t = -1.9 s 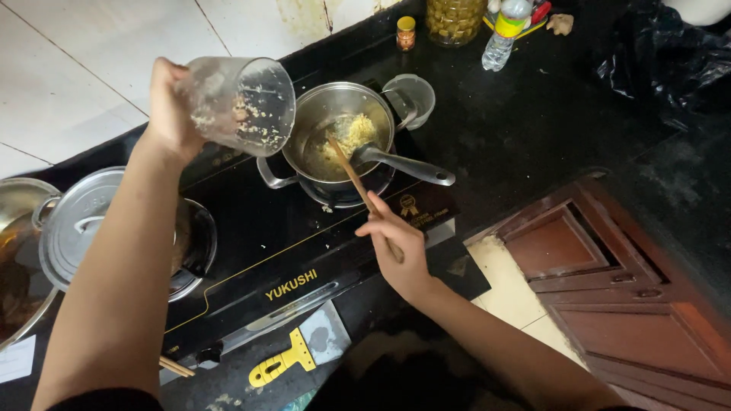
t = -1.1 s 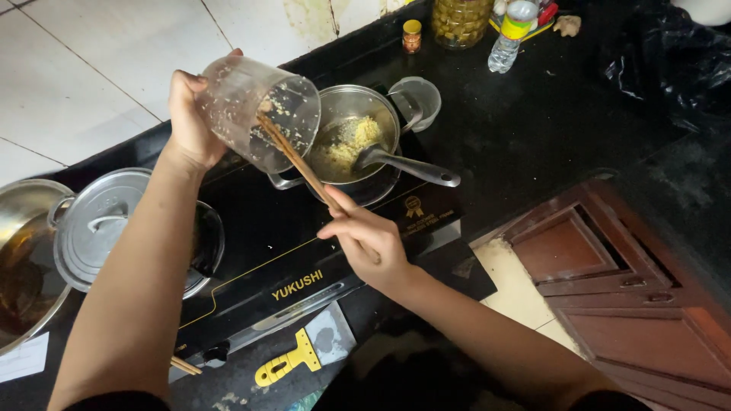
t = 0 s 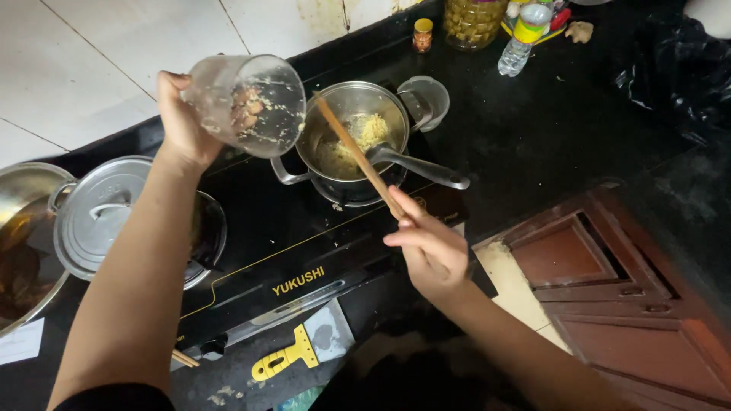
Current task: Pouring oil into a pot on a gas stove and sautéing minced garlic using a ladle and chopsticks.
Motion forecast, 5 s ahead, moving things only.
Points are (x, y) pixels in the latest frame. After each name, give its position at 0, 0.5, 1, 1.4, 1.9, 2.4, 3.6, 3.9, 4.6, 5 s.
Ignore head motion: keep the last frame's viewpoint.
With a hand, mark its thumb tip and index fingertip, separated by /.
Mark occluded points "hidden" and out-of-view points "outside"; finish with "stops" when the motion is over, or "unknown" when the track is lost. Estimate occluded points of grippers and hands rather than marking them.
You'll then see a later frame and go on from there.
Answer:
clear plastic cup: (246, 104) (277, 105) (287, 102) (276, 103) (262, 99) (282, 106) (235, 180) (288, 228) (522, 232) (494, 163)
pair of wooden chopsticks: (372, 175) (366, 146) (358, 159) (339, 152) (355, 154) (378, 165) (370, 196) (415, 165) (696, 197) (716, 208)
left hand: (182, 73)/(232, 56) (222, 63)/(274, 45) (228, 70)/(266, 37) (221, 73)/(256, 40) (204, 74)/(231, 40) (229, 82)/(253, 47) (152, 193)/(209, 132) (227, 264)/(280, 209) (505, 257)/(525, 248) (527, 181)/(473, 169)
right hand: (400, 225)/(392, 238) (397, 167)/(395, 172) (376, 175)/(370, 175) (349, 160)/(342, 150) (367, 153)/(356, 142) (391, 166)/(383, 155) (383, 242)/(373, 243) (442, 198)/(436, 199) (678, 176)/(663, 164) (680, 195)/(677, 179)

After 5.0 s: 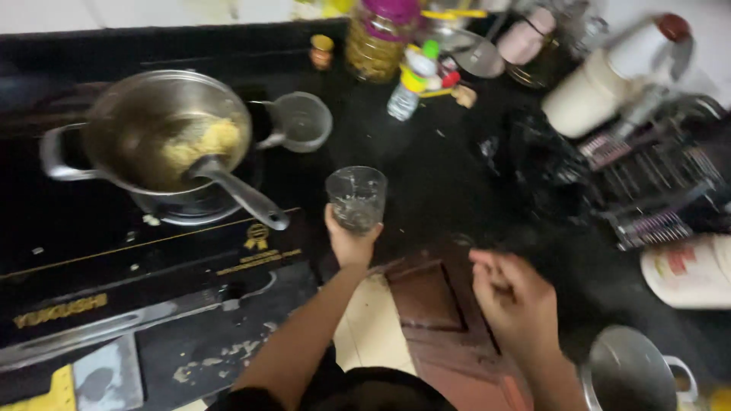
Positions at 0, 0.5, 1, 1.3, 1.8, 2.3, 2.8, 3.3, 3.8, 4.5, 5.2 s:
clear plastic cup: (356, 199) (326, 199) stops
pair of wooden chopsticks: (503, 288) (390, 201) (324, 195) (319, 227) (304, 231) (290, 161) (294, 133) (304, 144) (275, 182) (288, 199) (441, 263)
metal ladle: (235, 188) (235, 188) (229, 170) (227, 181) (212, 177) (193, 129) (187, 124) (186, 133) (180, 135) (203, 146) (364, 199)
left hand: (382, 224)/(334, 200) (346, 308)/(352, 289) (153, 257)/(130, 251) (155, 222)/(128, 207) (148, 273)/(151, 257) (33, 254)/(10, 243) (34, 255)/(12, 243) (33, 254)/(9, 239) (36, 254)/(15, 238) (38, 251)/(14, 235) (50, 250)/(26, 234)
right hand: (479, 269)/(480, 253) (310, 231)/(296, 207) (254, 209)/(247, 198) (252, 226)/(247, 213) (239, 219)/(228, 193) (238, 174)/(197, 152) (228, 156)/(192, 130) (227, 163)/(212, 146) (234, 179)/(191, 149) (247, 186)/(211, 155) (397, 210)/(394, 202)

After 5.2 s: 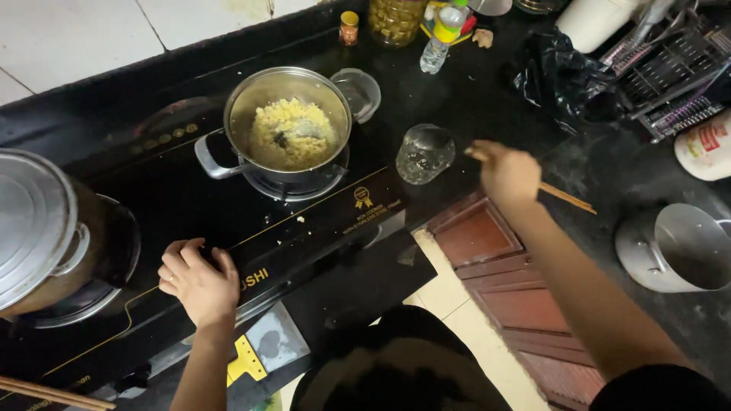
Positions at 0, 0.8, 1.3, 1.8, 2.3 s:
pair of wooden chopsticks: (537, 184) (447, 54) (340, 118) (299, 139) (296, 126)
metal ladle: (455, 148) (425, 144) (425, 144) hidden hidden
right hand: (486, 150)/(480, 145) (460, 29)/(441, 16) (336, 107)/(321, 101) (291, 134)/(283, 137) (276, 126)/(268, 130)

